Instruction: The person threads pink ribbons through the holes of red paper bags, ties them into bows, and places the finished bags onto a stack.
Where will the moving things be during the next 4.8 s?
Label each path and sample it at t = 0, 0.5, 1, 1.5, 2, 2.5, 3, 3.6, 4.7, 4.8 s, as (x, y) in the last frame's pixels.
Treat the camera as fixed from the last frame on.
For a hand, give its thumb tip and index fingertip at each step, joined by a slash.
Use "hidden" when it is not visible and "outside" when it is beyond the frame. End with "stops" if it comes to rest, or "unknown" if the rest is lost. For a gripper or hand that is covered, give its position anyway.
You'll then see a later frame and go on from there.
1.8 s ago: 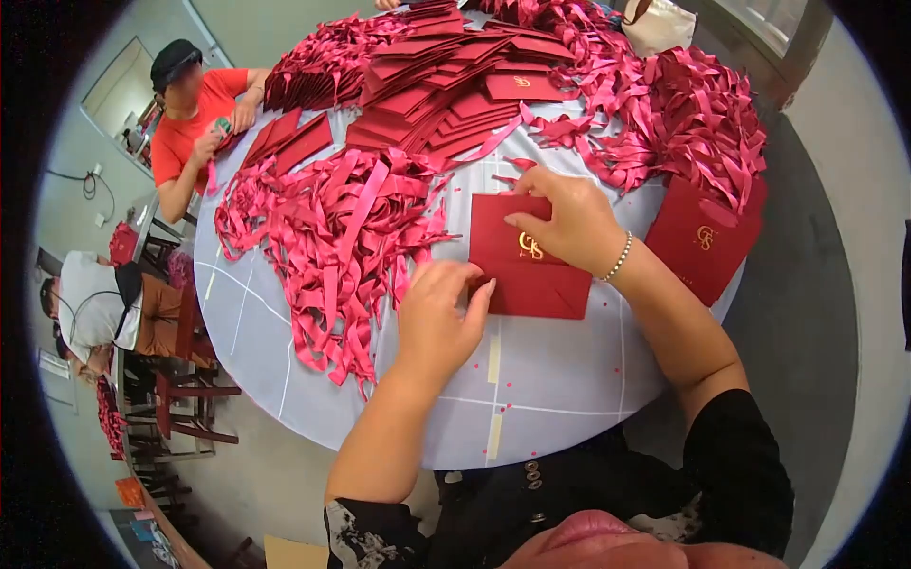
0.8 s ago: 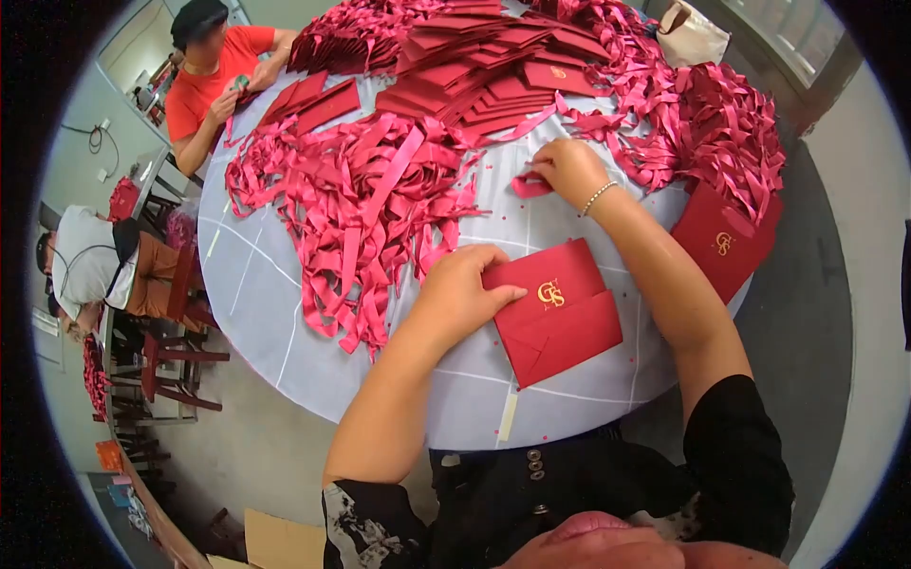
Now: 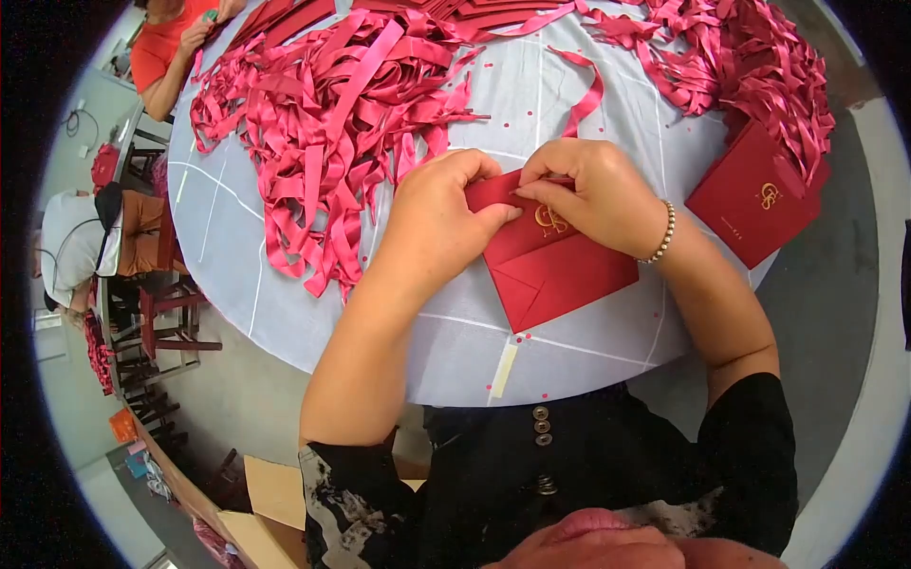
red paper bag with gold logo: (551, 249) (554, 251) (558, 254) (566, 254) (573, 264) (571, 275) (579, 281) (567, 264) (555, 264) (547, 269)
pink satin ribbon: (585, 102) (593, 103) (600, 102) (587, 91) (596, 100) (593, 103) (628, 128) (602, 195) (676, 171) (670, 172)
left hand: (507, 214)/(492, 187) (508, 211)/(500, 185) (504, 202)/(506, 184) (515, 210)/(519, 181) (518, 226)/(523, 200) (550, 238)/(560, 186) (546, 239)/(553, 201) (512, 227)/(525, 179) (524, 184)/(544, 181) (523, 200)/(538, 194)
right hand: (528, 188)/(530, 181) (528, 196)/(529, 199) (529, 197)/(531, 193) (541, 200)/(549, 187) (534, 214)/(550, 194) (552, 178)/(555, 183) (541, 199)/(543, 195) (563, 157)/(557, 137) (706, 143)/(682, 132) (681, 125)/(645, 138)

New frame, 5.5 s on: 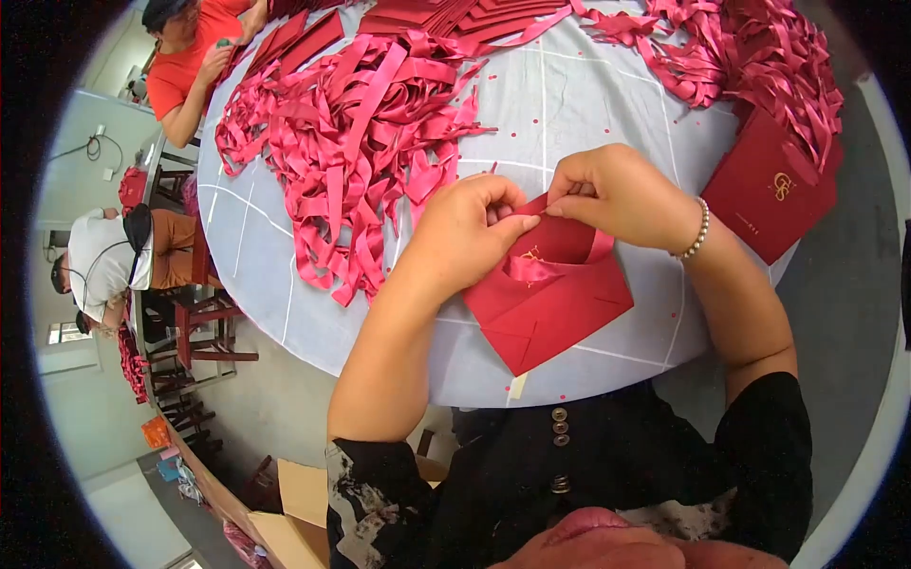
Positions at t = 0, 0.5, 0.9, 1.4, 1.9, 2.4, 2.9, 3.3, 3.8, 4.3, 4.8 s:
red paper bag with gold logo: (547, 284) (547, 283) (549, 296) (548, 269) (557, 277) (563, 285) (578, 326) (585, 321) (576, 306) (591, 301) (582, 243)
pink satin ribbon: (562, 269) (542, 274) (539, 273) (552, 260) (567, 268) (576, 269) (601, 305) (583, 241) (535, 182) (560, 122) (552, 207)
left hand: (530, 224)/(519, 215) (526, 218)/(523, 208) (533, 220)/(528, 212) (516, 215)/(507, 208) (532, 233)/(523, 216) (540, 244)/(534, 230) (567, 284)/(560, 277) (576, 293)/(574, 278) (561, 246)/(554, 254) (533, 278)/(529, 262) (549, 230)/(528, 187)
right hand: (562, 212)/(562, 210) (560, 204)/(564, 200) (550, 227)/(560, 218) (554, 214)/(556, 210) (572, 222)/(565, 199) (571, 225)/(576, 210) (589, 255)/(576, 241) (538, 179)/(527, 192) (527, 143)/(538, 149) (604, 75)/(571, 89) (629, 94)/(644, 81)

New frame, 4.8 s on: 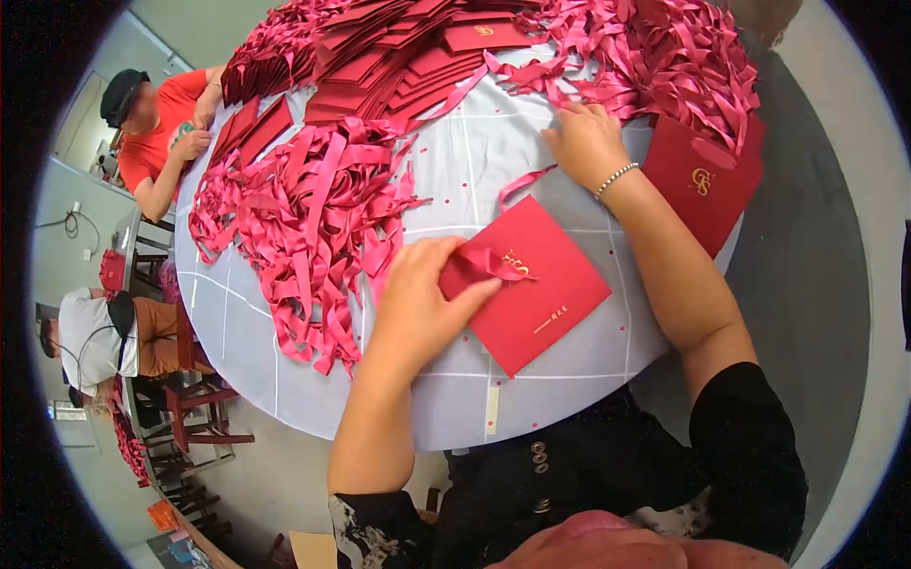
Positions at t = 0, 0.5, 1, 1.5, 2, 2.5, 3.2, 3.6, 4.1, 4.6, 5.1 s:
red paper bag with gold logo: (524, 284) (506, 271) (503, 269) (499, 283) (509, 272) (498, 273) (502, 273) (504, 275) (505, 269) (503, 278) (528, 288)
pink satin ribbon: (484, 260) (408, 225) (423, 211) (417, 207) (433, 203) (424, 209) (429, 209) (431, 211) (432, 213) (434, 210) (454, 208)
pink satin ribbon: hidden (551, 174) (567, 121) (553, 179) (561, 160) (564, 175) (564, 173) (564, 174) (561, 179) (562, 174) (567, 167)
left hand: (485, 280)/(461, 246) (380, 209)/(381, 213) (472, 274)/(442, 227) (468, 273)/(448, 229) (459, 267)/(435, 237) (448, 263)/(438, 246) (454, 268)/(440, 244) (454, 269)/(442, 246) (455, 266)/(446, 243) (455, 266)/(450, 240) (465, 269)/(462, 257)
right hand: (546, 138)/(559, 122) (554, 191)/(568, 171) (572, 150)/(559, 131) (476, 217)/(466, 224) (488, 193)/(489, 201) (479, 237)/(460, 232) (468, 247)/(472, 251) (469, 248)/(476, 246) (460, 255)/(468, 247) (466, 244)/(469, 232) (484, 251)/(484, 236)

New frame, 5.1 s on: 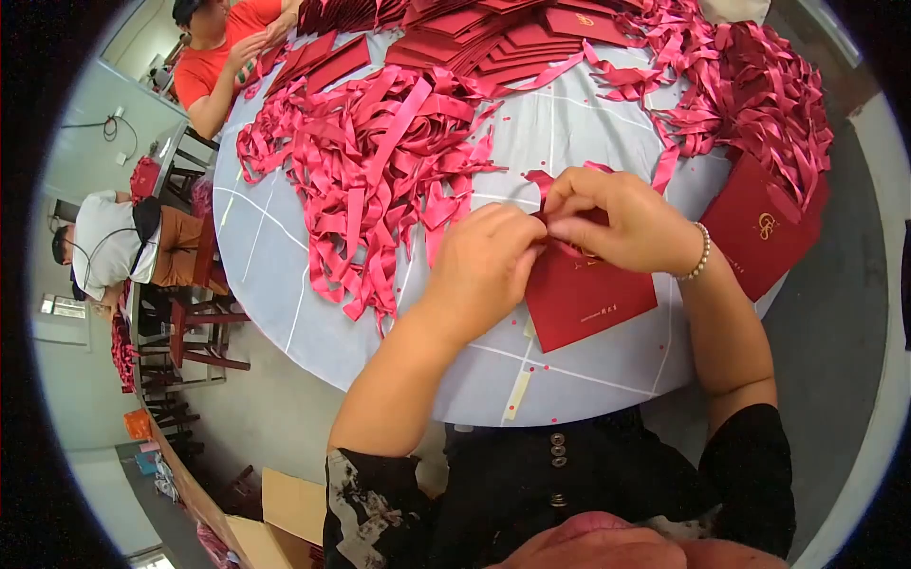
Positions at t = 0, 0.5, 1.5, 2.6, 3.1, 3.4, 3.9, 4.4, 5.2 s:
red paper bag with gold logo: (587, 282) (593, 293) (539, 273) (542, 293) (540, 299) (541, 302) (567, 330) (565, 332) (557, 333)
pink satin ribbon: (541, 182) (550, 204) (534, 181) (536, 182) (531, 181) (540, 190) (532, 213) (532, 226) (519, 220)
pink satin ribbon: (662, 174) (586, 265) (627, 169) (550, 292) (540, 302) (556, 296) (598, 319) (607, 252) (567, 197)
left hand: (535, 246)/(537, 233) (546, 271)/(547, 253) (497, 201)/(488, 195) (529, 237)/(518, 224) (524, 235)/(516, 233) (528, 250)/(525, 238) (555, 304)/(574, 287) (559, 310)/(578, 297) (558, 261)/(556, 265)
right hand: (562, 232)/(565, 218) (568, 150)/(594, 153) (661, 148)/(650, 150) (559, 222)/(559, 217) (544, 228)/(544, 221) (556, 234)/(556, 226) (593, 267)/(587, 252) (595, 182)/(588, 176) (574, 185)/(581, 184)

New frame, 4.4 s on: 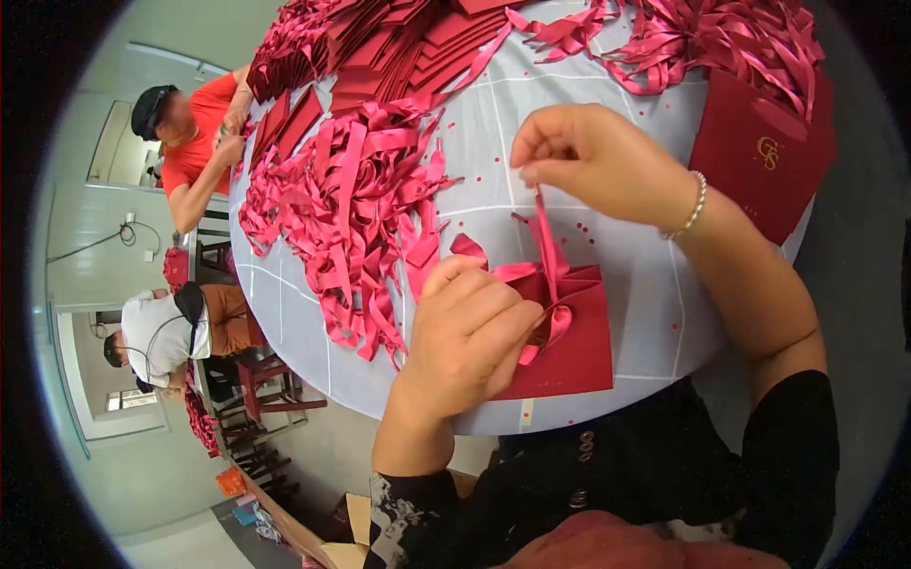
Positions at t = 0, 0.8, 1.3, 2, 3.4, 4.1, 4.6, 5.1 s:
red paper bag with gold logo: (555, 334) (546, 342) (536, 354) (686, 224) (698, 201) stops
pink satin ribbon: (468, 249) (466, 241) (484, 215) hidden hidden hidden hidden hidden
pink satin ribbon: (549, 256) (506, 199) (518, 291) hidden hidden (746, 136) stops
bunch of flat red paper bags: hidden hidden hidden hidden outside (457, 157) (460, 156) (470, 201)
left hand: (524, 325)/(534, 311) (508, 276)/(514, 276) (481, 257)/(495, 239) (516, 270)/(519, 259) (551, 318)/(548, 294) (436, 218)/(391, 186) (388, 210)/(391, 211) (379, 217)/(384, 221)
right hand: (528, 175)/(519, 171) (516, 181)/(528, 175) (550, 310)/(532, 260) (665, 182)/(663, 124) outside (498, 105)/(489, 90) (527, 78)/(509, 95) (512, 111)/(509, 106)

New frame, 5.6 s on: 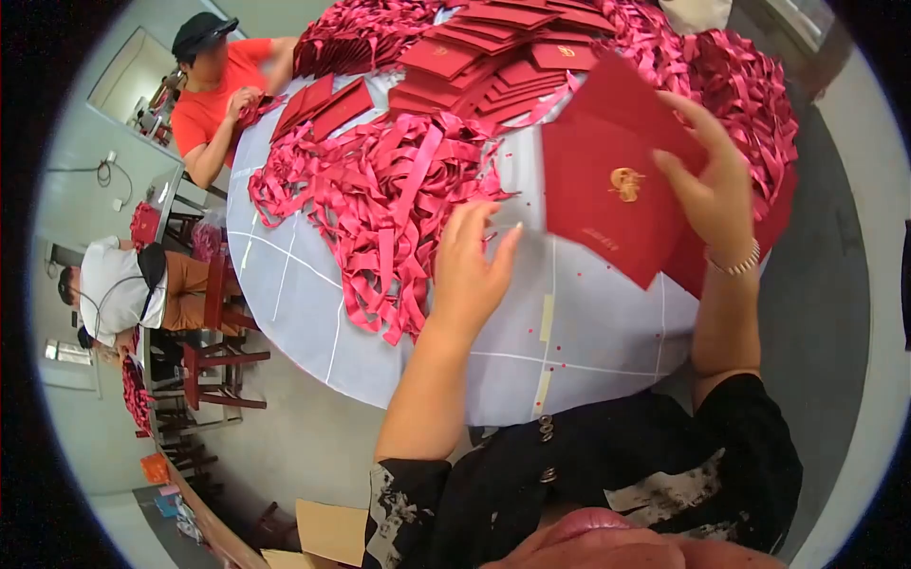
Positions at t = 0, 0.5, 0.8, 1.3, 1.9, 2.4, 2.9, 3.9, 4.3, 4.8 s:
bunch of flat red paper bags: (619, 171) (543, 190) (532, 228) (515, 216) (515, 212) (491, 195) stops
red paper bag with gold logo: hidden hidden hidden hidden (523, 236) (551, 272) (564, 273) (552, 271) (556, 281) (552, 274)
pink satin ribbon: hidden hidden hidden hidden hidden hidden (608, 107) (556, 84) (581, 166) (573, 157)
left hand: (515, 232)/(496, 209) (429, 193)/(477, 194) (463, 199)/(478, 194) (479, 214)/(434, 177) (495, 230)/(474, 185) (520, 245)/(512, 211) (523, 254)/(527, 223) (516, 261)/(500, 236) (515, 263)/(505, 235) (506, 260)/(500, 237)
right hand: (660, 152)/(664, 96) (518, 131)/(518, 100) (557, 153)/(551, 129) (561, 212)/(574, 153) (582, 259)/(562, 205) (546, 248)/(525, 211) (556, 236)/(553, 217) (550, 107)/(544, 102) (524, 246)/(530, 240) (546, 219)/(542, 212)

